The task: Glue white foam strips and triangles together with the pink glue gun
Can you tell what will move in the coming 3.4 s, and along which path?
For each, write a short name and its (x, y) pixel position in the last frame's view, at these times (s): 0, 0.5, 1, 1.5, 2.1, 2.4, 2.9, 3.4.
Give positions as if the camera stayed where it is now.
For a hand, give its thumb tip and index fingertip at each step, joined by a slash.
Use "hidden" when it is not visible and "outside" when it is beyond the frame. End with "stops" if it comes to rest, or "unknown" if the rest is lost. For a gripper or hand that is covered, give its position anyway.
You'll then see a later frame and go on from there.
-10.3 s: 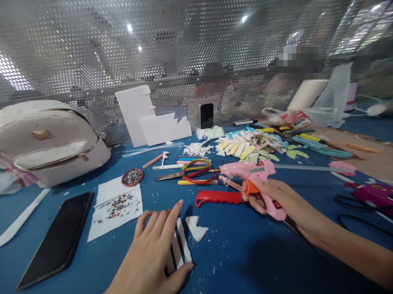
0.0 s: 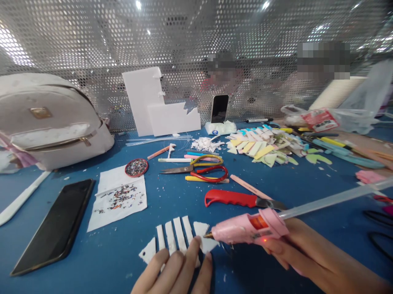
white foam fish skeleton: hidden hidden (179, 236) (185, 245) (178, 248) stops
right hand: (263, 236)/(267, 252) (258, 232)/(267, 250) (261, 232)/(270, 252) (263, 231)/(266, 250) (255, 228)/(258, 246) (258, 228)/(259, 242) (260, 231)/(262, 248) (264, 227)/(264, 247)

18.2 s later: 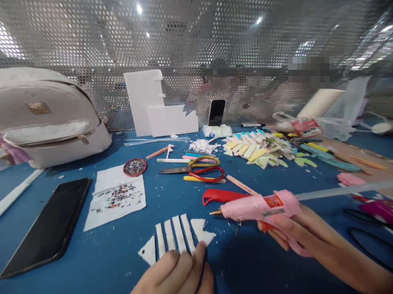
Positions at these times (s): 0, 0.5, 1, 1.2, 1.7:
pink hot glue gun: (264, 208) (256, 211) (273, 191) (302, 172) (333, 177)
right hand: (266, 213)/(274, 239) (261, 217)/(261, 233) (273, 195)/(281, 223) (304, 177)/(298, 203) (324, 184)/(334, 207)

